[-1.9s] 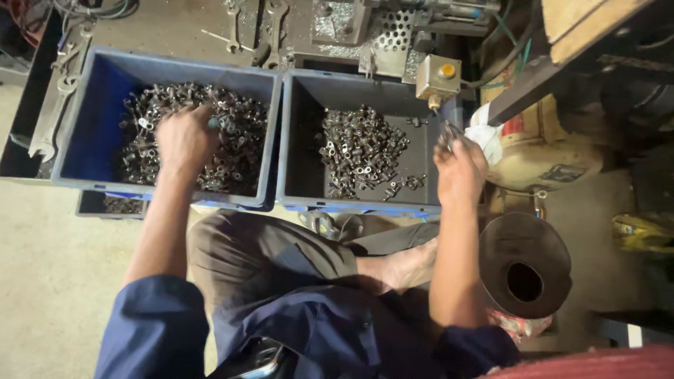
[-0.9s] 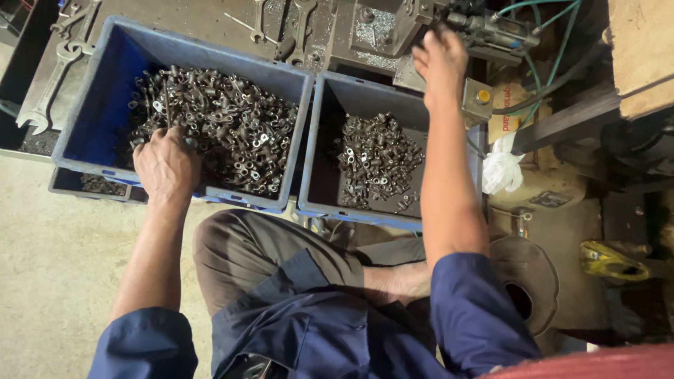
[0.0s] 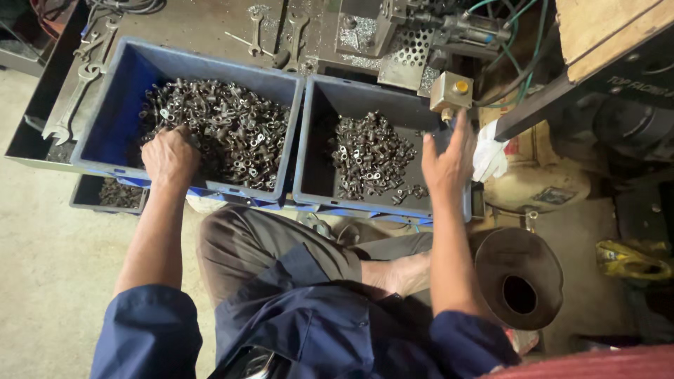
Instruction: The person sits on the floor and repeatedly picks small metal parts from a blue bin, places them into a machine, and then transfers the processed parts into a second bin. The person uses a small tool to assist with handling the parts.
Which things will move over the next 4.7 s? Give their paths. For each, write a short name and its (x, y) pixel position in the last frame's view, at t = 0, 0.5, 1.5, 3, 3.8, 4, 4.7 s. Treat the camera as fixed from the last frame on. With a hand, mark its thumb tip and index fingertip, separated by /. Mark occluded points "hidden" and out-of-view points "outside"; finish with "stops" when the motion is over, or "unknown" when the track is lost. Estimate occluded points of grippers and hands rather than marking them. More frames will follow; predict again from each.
thin metal file with turquoise handle: (176, 123) (172, 119) (381, 176) (350, 123) hidden hidden (213, 131)
small metal rocker arm: hidden hidden (381, 194) (464, 172) (466, 167) (466, 168) (414, 39)
left hand: (184, 139)/(188, 136) (184, 140)/(179, 133) (368, 196)/(378, 181) (344, 128)/(347, 117) unknown
right hand: (429, 137)/(466, 110) (396, 183)/(403, 173) (383, 197)/(378, 186) (461, 178)/(467, 176) (461, 179)/(466, 176) (461, 178)/(466, 174) (422, 34)/(424, 33)

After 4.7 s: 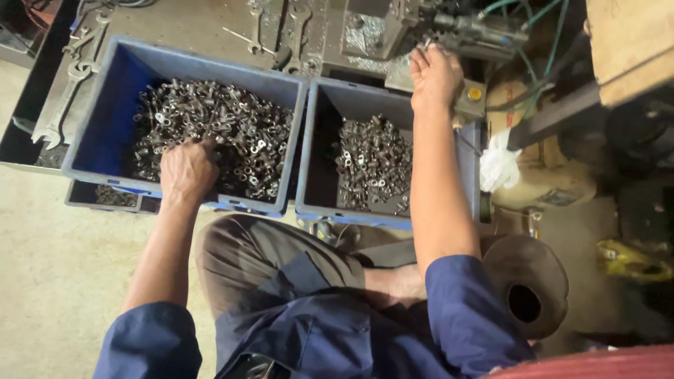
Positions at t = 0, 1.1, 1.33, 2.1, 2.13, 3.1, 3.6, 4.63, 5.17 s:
thin metal file with turquoise handle: (212, 138) (214, 136) (215, 136) (205, 128) (203, 129) (348, 141) (346, 142) (347, 147) (345, 148)
small metal rocker arm: (427, 45) (423, 18) outside outside outside hidden hidden hidden hidden
small metal rocker arm: hidden hidden hidden hidden hidden (449, 184) (447, 197) (504, 187) (491, 176)
left hand: (204, 160)/(210, 153) (218, 155)/(214, 154) (216, 153)/(216, 153) (220, 153)/(213, 143) (221, 152)/(213, 144) (351, 169)/(349, 162) (338, 171)/(344, 160) (337, 176)/(342, 166) (341, 169)/(344, 147)
right hand: (434, 38)/(436, 37) outside/(430, 4) (432, 42)/(435, 34) (438, 146)/(457, 126) (429, 158)/(444, 139) (442, 185)/(446, 175) (447, 203)/(443, 189) (509, 197)/(500, 180) (480, 172)/(489, 165)

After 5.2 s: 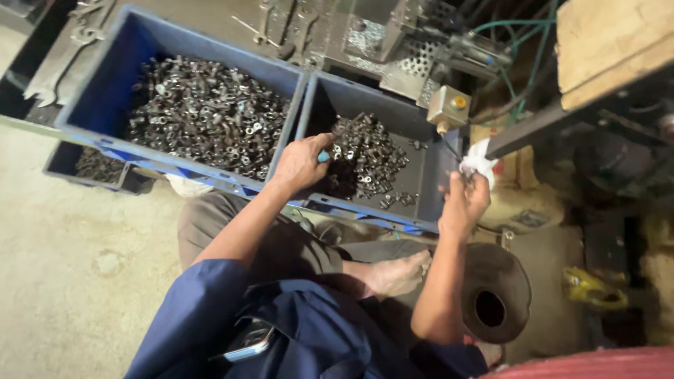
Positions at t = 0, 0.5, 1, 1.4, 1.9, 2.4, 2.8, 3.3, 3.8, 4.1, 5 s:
thin metal file with turquoise handle: (334, 139) (401, 36) (361, 95) (333, 135) (328, 161) (327, 159) (329, 132) (221, 77) (225, 80) (225, 78) (373, 154)
small metal rocker arm: (464, 180) (457, 198) (443, 190) (436, 172) (419, 47) hidden hidden hidden hidden hidden hidden
left hand: (328, 158)/(333, 137) (392, 44)/(399, 31) (407, 40)/(403, 34) (330, 143)/(338, 134) (316, 180)/(328, 161) (317, 178)/(328, 158) (319, 152)/(324, 136) (219, 105)/(222, 100) (230, 108)/(229, 104) (221, 104)/(231, 100) (352, 186)/(361, 171)
right hand: (456, 176)/(464, 169) (453, 198)/(465, 188) (447, 199)/(455, 191) (443, 178)/(447, 173) (426, 36)/(428, 38) (414, 51)/(422, 40) (442, 106)/(457, 93) (439, 190)/(459, 179) (440, 194)/(460, 182) (431, 197)/(452, 186) (363, 183)/(361, 170)

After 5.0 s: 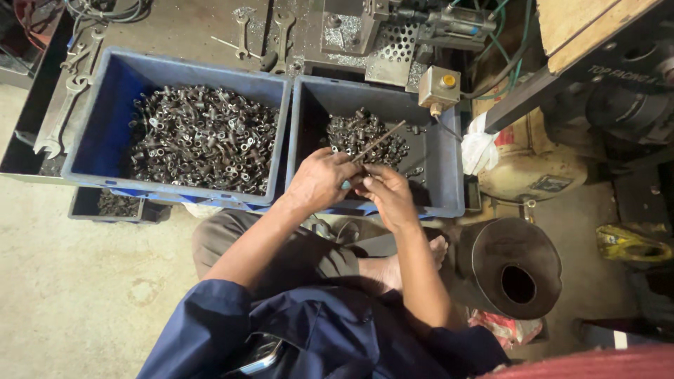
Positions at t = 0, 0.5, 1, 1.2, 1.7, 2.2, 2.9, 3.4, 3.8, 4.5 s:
thin metal file with turquoise handle: (369, 149) (330, 139) (327, 136) (324, 130) (381, 15) (373, 10) (325, 147) (324, 147) (324, 145) (211, 93)
small metal rocker arm: (361, 181) (401, 157) (445, 154) (466, 159) (458, 163) (457, 162) (396, 32) (396, 14) outside hidden
left hand: (353, 186)/(360, 168) (331, 161)/(330, 156) (325, 161)/(324, 149) (323, 145)/(319, 130) (371, 16)/(373, 9) (376, 21)/(373, 5) (320, 162)/(327, 139) (321, 162)/(326, 139) (321, 159)/(328, 136) (213, 117)/(217, 104)
right hand: (365, 179)/(362, 166) (414, 155)/(409, 153) (452, 158)/(454, 154) (466, 165)/(473, 161) (457, 172)/(463, 168) (457, 172)/(462, 168) (405, 22)/(406, 24) (401, 3)/outside (426, 69)/(437, 53) (437, 157)/(456, 140)

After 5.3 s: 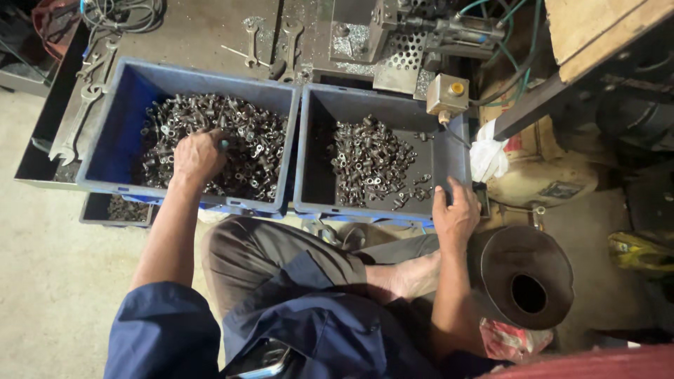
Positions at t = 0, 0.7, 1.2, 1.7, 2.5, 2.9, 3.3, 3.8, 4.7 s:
thin metal file with turquoise handle: (222, 128) (367, 155) (339, 159) (335, 156) (341, 118) (395, 25) (390, 19) (332, 156) (332, 149)
small metal rocker arm: hidden (368, 180) (415, 179) (451, 176) (465, 180) (467, 179) (462, 175) (427, 97) (405, 0)
left hand: (224, 144)/(227, 137) (355, 200)/(363, 169) (339, 179)/(342, 165) (328, 178)/(335, 164) (335, 133)/(336, 115) (379, 29)/(380, 21) (379, 33)/(383, 22) (329, 166)/(337, 151) (330, 166)/(338, 143)
right hand: (440, 189)/(450, 179) (376, 177)/(372, 166) (422, 175)/(422, 165) (456, 172)/(466, 165) (477, 176)/(479, 175) (469, 181)/(477, 179) (465, 184)/(469, 180) (434, 104)/(435, 96) (417, 47)/(422, 36)

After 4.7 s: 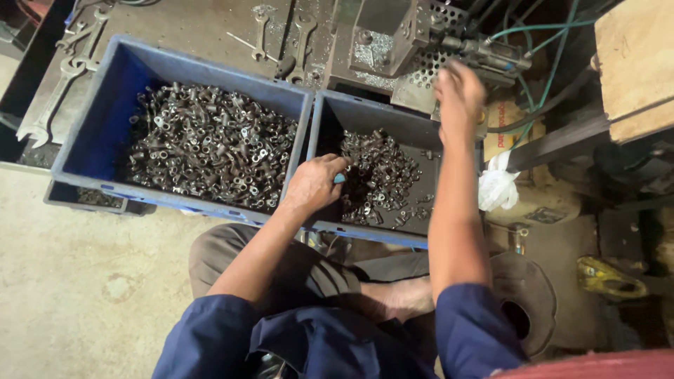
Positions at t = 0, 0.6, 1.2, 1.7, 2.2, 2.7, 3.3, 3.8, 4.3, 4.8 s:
thin metal file with turquoise handle: (343, 166) (278, 129) (227, 121) (223, 125) (285, 155) (369, 168) (388, 191) (344, 139) (426, 43) (416, 38)
small metal rocker arm: hidden hidden hidden hidden (308, 170) (383, 194) (394, 210) (488, 215) (454, 193) (452, 194)
left hand: (339, 184)/(350, 161) (271, 154)/(279, 133) (228, 147)/(236, 141) (217, 149)/(228, 141) (299, 168)/(297, 163) (375, 193)/(375, 190) (363, 225)/(382, 204) (348, 156)/(343, 139) (410, 46)/(417, 41) (410, 62)/(414, 55)
right hand: (443, 72)/(449, 60) (473, 182)/(484, 171) (469, 208)/(478, 198) (471, 207)/(474, 196) (393, 202)/(396, 186) (375, 199)/(377, 183) (405, 208)/(402, 197) (481, 210)/(488, 206) (455, 201)/(460, 197) (455, 202)/(459, 199)

